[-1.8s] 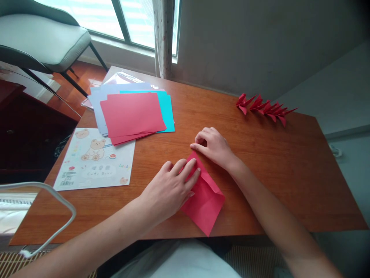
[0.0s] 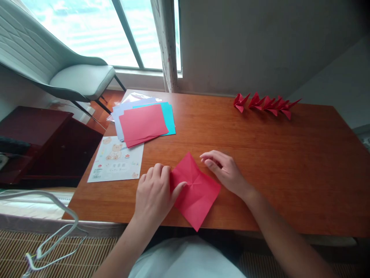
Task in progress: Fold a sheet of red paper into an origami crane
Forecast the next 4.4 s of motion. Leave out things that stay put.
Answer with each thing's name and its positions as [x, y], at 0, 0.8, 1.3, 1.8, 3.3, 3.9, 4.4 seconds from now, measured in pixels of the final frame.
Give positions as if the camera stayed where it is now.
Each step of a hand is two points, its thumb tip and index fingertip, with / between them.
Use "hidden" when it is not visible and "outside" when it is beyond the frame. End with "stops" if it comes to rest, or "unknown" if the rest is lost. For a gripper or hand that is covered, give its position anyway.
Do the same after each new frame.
left hand: [183, 180]/[170, 178] [182, 175]/[186, 164] [180, 181]/[189, 161] [179, 183]/[191, 166] [192, 191]/[198, 172] stops
right hand: [207, 161]/[202, 161] [202, 176]/[194, 167] [201, 174]/[193, 162] [201, 169]/[193, 159] unknown

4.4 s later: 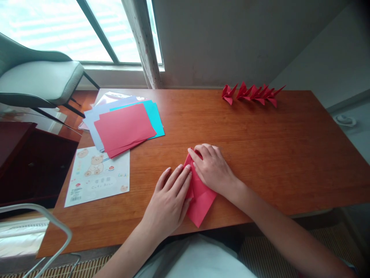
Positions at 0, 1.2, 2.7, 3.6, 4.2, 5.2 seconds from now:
right hand: [195, 163]/[189, 150] [194, 161]/[188, 149] [187, 155]/[187, 142] [183, 166]/[167, 145] [185, 162]/[169, 141] [189, 145]/[184, 134]

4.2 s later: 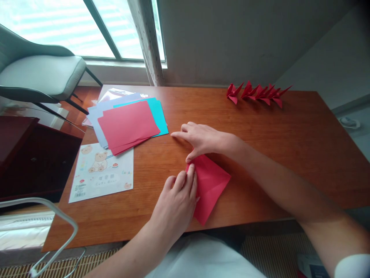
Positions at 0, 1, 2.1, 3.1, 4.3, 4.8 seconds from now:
partly folded red origami paper: [205, 185] [203, 184] [199, 181] [192, 188] stops
left hand: [197, 194]/[197, 173] [190, 189]/[196, 171] [186, 173]/[189, 161] [187, 176]/[186, 157] stops
right hand: [189, 161]/[173, 139] [193, 144]/[188, 133] [211, 160]/[213, 166] [207, 182]/[193, 178] [202, 189]/[191, 186] [202, 189]/[191, 186]

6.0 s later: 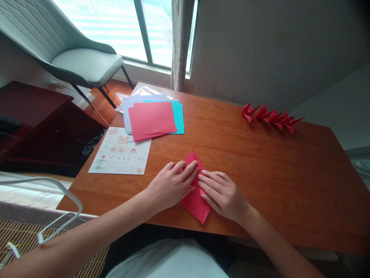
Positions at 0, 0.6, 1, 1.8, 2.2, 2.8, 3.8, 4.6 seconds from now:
right hand: [204, 194]/[197, 185] [202, 171]/[194, 161] [198, 166]/[190, 158] [202, 158]/[201, 157] [203, 167]/[203, 162] [194, 153]/[199, 152] [203, 169]/[207, 162] [194, 142]/[197, 146]

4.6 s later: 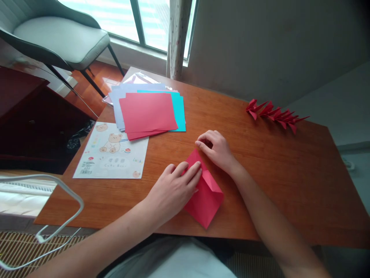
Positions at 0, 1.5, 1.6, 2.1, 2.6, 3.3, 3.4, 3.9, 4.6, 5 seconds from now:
partly folded red origami paper: [203, 190] [195, 187] [195, 187] [199, 188] [202, 190] stops
left hand: [197, 185]/[202, 171] [189, 174]/[181, 155] [189, 175]/[181, 156] [188, 180]/[197, 159] [185, 187]/[195, 164] [189, 192]/[201, 173] stops
right hand: [197, 142]/[200, 146] [196, 180]/[196, 163] [196, 180]/[196, 163] [200, 176]/[199, 160] [202, 167]/[201, 151] [205, 168]/[200, 152] stops

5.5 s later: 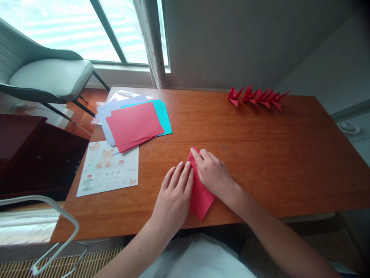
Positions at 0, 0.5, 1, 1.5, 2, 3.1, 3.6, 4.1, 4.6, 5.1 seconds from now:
right hand: [197, 163]/[192, 149] [197, 161]/[192, 147] [198, 153]/[195, 141] [196, 160]/[192, 146] [198, 154]/[194, 145] [192, 144]/[197, 145] [192, 139]/[196, 143] [191, 147]/[197, 145] [189, 152]/[195, 146] [187, 160]/[190, 144]

